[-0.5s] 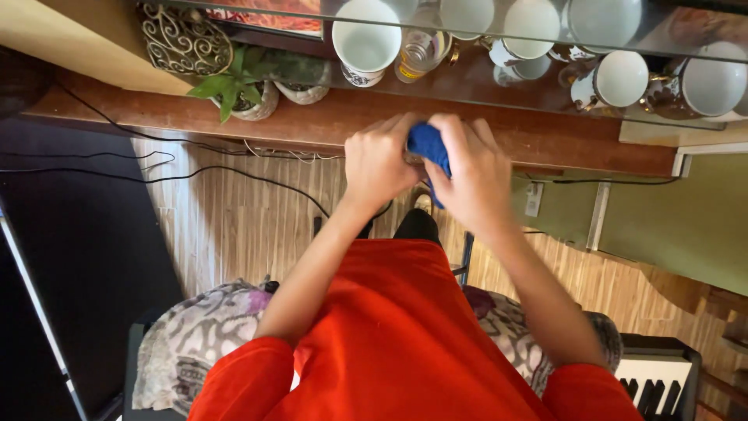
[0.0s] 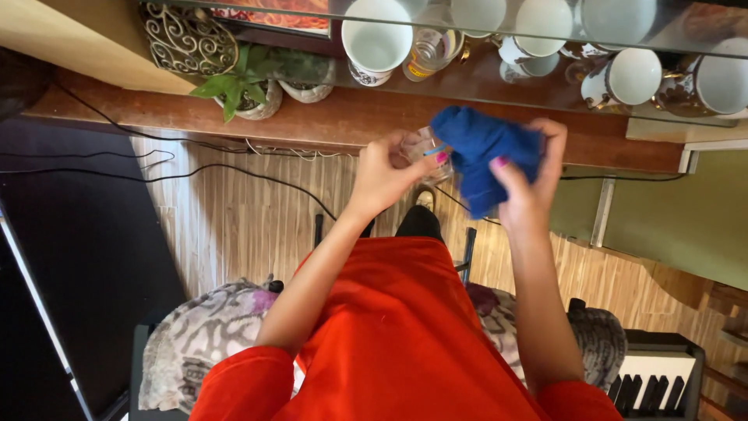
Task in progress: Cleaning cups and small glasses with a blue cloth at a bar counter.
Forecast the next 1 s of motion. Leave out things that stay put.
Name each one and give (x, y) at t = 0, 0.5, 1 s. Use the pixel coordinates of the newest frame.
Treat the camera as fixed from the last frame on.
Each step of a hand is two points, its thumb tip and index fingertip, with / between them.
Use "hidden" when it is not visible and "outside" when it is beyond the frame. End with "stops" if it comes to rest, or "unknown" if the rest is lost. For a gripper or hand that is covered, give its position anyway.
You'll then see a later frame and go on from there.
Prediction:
blue cloth: (485, 154) (471, 155) (463, 157)
small clear glass: (425, 156) (435, 167) (424, 157)
left hand: (433, 161)/(422, 146) (451, 177)/(434, 153) (431, 163)/(426, 135)
right hand: (505, 153)/(531, 127) (469, 143)/(468, 128) (464, 151)/(469, 131)

